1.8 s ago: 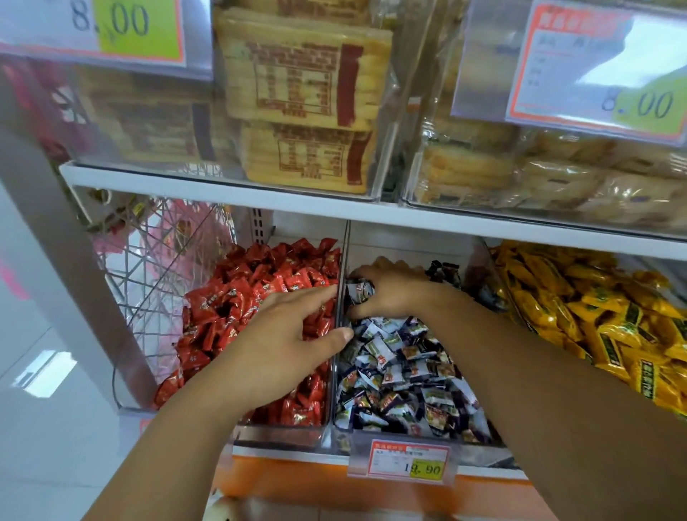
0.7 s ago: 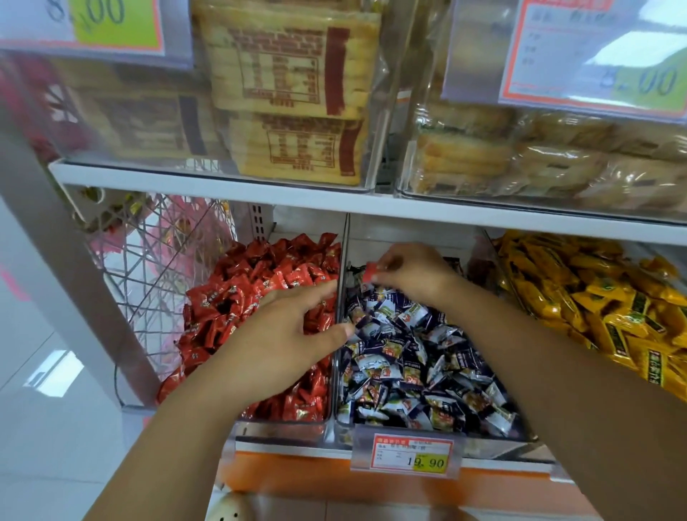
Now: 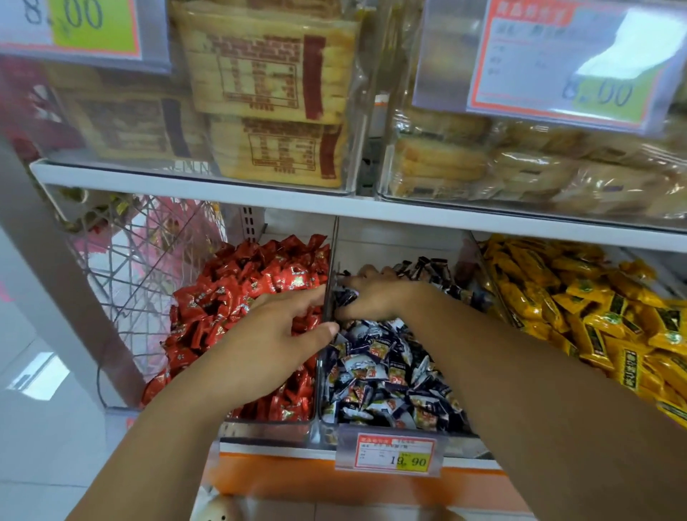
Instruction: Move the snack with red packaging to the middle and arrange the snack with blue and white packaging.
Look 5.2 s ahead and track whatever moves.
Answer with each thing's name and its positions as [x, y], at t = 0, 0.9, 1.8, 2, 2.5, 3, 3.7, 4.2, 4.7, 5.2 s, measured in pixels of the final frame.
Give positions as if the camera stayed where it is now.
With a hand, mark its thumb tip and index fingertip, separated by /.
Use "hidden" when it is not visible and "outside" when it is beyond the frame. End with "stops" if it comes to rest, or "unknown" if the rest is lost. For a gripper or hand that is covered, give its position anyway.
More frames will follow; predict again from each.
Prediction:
pile of blue and white candies: [389, 365] [408, 357] [407, 345] [407, 344] [406, 356] [388, 366] [398, 370] [398, 370] [398, 370] [394, 363]
red wrapped candy: hidden hidden hidden hidden hidden hidden [380, 324] [380, 324] [361, 264] hidden
left hand: [343, 319]/[352, 280] [338, 315]/[338, 266] [342, 319]/[344, 279] [345, 318]/[347, 284] [340, 319]/[344, 276] [343, 319]/[341, 278] [344, 325]/[338, 269] [367, 333]/[368, 300] [331, 328]/[326, 290] [339, 337]/[330, 278]
right hand: [331, 317]/[337, 275] [388, 291]/[392, 277] [386, 261]/[398, 245] [369, 255]/[373, 250] [387, 308]/[365, 275] [384, 295]/[367, 270] [384, 307]/[395, 281] [389, 285]/[395, 268] [360, 258]/[360, 257] [355, 320]/[395, 290]

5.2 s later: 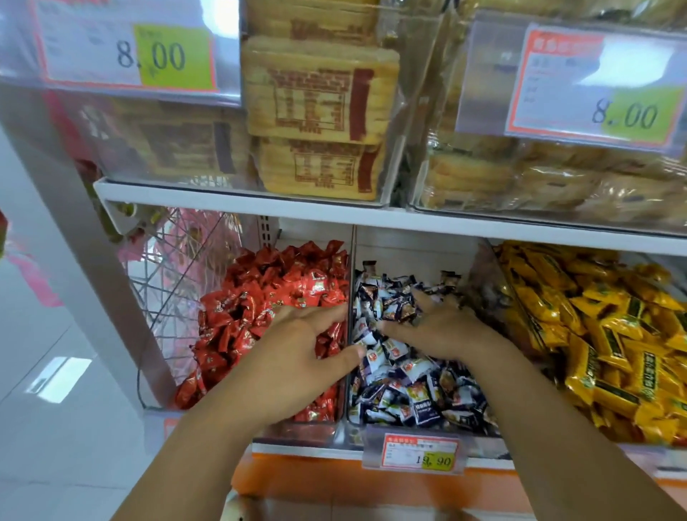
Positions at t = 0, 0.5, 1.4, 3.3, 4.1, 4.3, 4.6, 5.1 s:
pile of blue and white candies: [413, 365] [420, 356] [422, 351] [418, 354] [418, 310] [423, 359] [408, 343] [420, 323]
red wrapped candy: hidden hidden [448, 274] [393, 264] hidden hidden hidden hidden
left hand: [366, 340]/[354, 283] [367, 339]/[357, 288] [365, 338]/[354, 286] [367, 339]/[365, 289] [376, 342]/[380, 303] [369, 341]/[364, 289] [374, 340]/[369, 295] [381, 343]/[373, 276]
right hand: [375, 323]/[412, 294] [416, 273]/[431, 268] [427, 272]/[425, 273] [386, 288]/[381, 271] [382, 412]/[359, 333] [386, 339]/[380, 285] [442, 406]/[417, 344] [473, 348]/[452, 309]

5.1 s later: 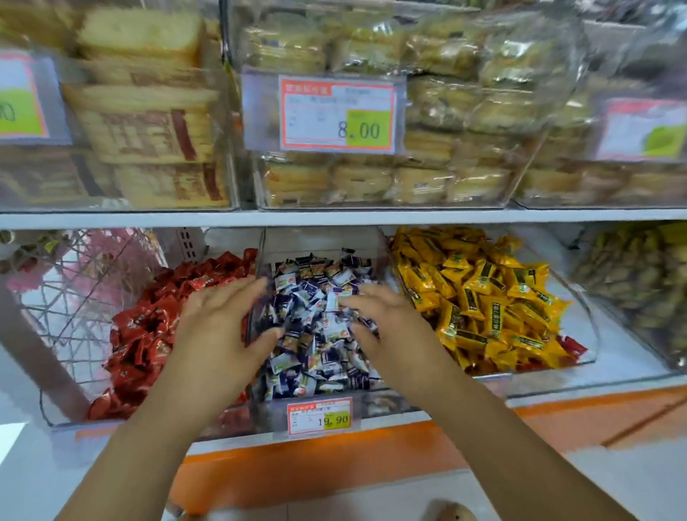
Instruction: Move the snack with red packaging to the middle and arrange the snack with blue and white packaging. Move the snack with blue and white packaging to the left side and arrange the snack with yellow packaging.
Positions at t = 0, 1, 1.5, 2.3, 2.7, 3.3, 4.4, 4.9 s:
pile of yellow candies: [478, 301] [484, 294] [481, 288] [503, 283] stops
handful of red candies: hidden [498, 343] [498, 343] [498, 343] [498, 343] [465, 351] [443, 298] [402, 304]
left hand: [276, 327]/[265, 272] [458, 315]/[468, 252] [459, 292]/[456, 247] [444, 332]/[439, 323] [432, 323]/[434, 325] [429, 313]/[433, 310] [433, 308]/[444, 299] [409, 306]/[411, 300]
right hand: [356, 320]/[340, 291] [462, 317]/[471, 260] [459, 291]/[465, 249] [483, 350]/[477, 342] [467, 357]/[471, 343] [452, 349]/[441, 335] [446, 304]/[440, 296] [429, 318]/[427, 290]

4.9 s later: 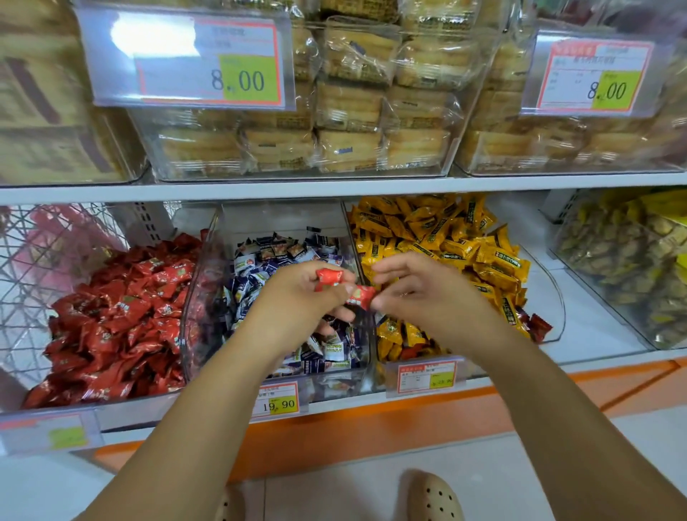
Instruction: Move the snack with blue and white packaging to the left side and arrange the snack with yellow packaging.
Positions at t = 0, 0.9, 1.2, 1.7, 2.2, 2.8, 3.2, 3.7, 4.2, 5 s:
pile of yellow candies: [440, 247] [440, 247] [440, 247] [440, 247] [440, 247] [440, 247] [443, 266] [444, 274] [440, 261] [440, 261]
handful of red candies: [341, 284] [320, 272] [363, 286] [362, 276] [350, 273] [339, 278] [323, 276] [312, 275] [307, 268] [171, 253]
left hand: [353, 286]/[356, 280] [348, 273]/[343, 271] [387, 296]/[392, 268] [371, 284]/[371, 271] [360, 281]/[356, 272] [349, 280]/[343, 275] [332, 278]/[323, 272] [321, 276]/[314, 272] [319, 269]/[313, 261] [187, 252]/[176, 249]
right hand: [372, 298]/[371, 269] [387, 280]/[385, 255] [398, 281]/[404, 256] [420, 340]/[403, 344] [427, 313]/[413, 310] [388, 301]/[379, 303] [374, 322]/[368, 305] [387, 316]/[369, 298] [384, 291]/[374, 274] [319, 271]/[308, 231]

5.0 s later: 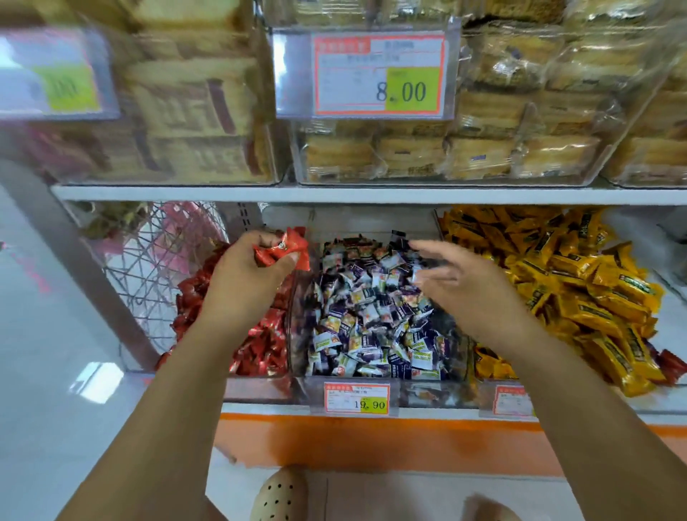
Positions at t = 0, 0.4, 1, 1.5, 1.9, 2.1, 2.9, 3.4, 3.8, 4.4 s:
pile of yellow candies: [558, 285] [558, 285] [558, 285] [573, 276] [573, 275] [582, 272] [640, 260] stops
handful of red candies: hidden hidden hidden [496, 327] [496, 327] [496, 327] [507, 308] [553, 288] [560, 288] [534, 272]
left hand: [296, 249]/[286, 246] [260, 247]/[253, 227] [458, 312]/[458, 272] [487, 333]/[483, 279] [485, 335]/[482, 279] [478, 337]/[480, 278] [470, 321]/[472, 276] [506, 302]/[501, 271] [494, 287]/[497, 289] [490, 276]/[481, 270]
right hand: [418, 277]/[409, 237] [454, 272]/[437, 252] [483, 326]/[474, 316] [472, 292]/[468, 263] [490, 287]/[483, 285] [461, 334]/[479, 302] [464, 312]/[465, 303] [492, 295]/[484, 289] [492, 303]/[501, 271] [503, 283]/[502, 272]

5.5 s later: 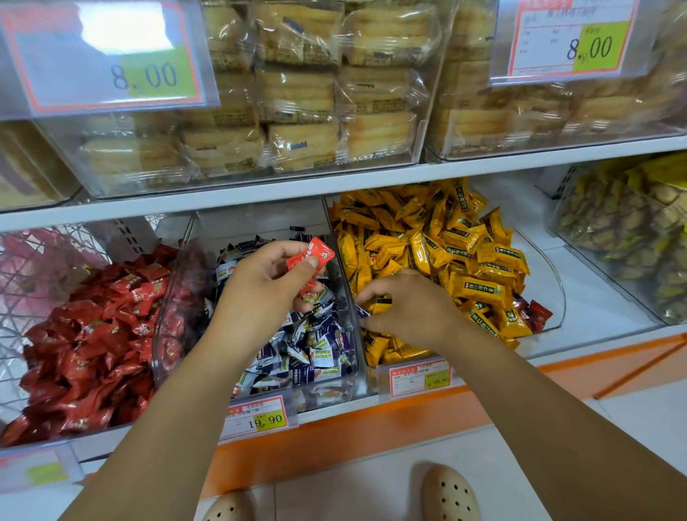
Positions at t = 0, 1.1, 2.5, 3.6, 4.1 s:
handful of red candies: [310, 260] [277, 271] [260, 289] [264, 292] [202, 286]
blue and white wrapped candy: [363, 314] [353, 258] hidden hidden hidden
red wrapped candy: hidden [380, 322] [363, 283] hidden hidden
left hand: [313, 255]/[319, 248] [297, 263]/[306, 270] [286, 279]/[294, 291] [301, 282]/[307, 271] [269, 274]/[271, 268]
right hand: [356, 315]/[351, 296] [350, 266]/[346, 240] [357, 264]/[349, 264] [375, 259]/[377, 259] [278, 263]/[270, 255]

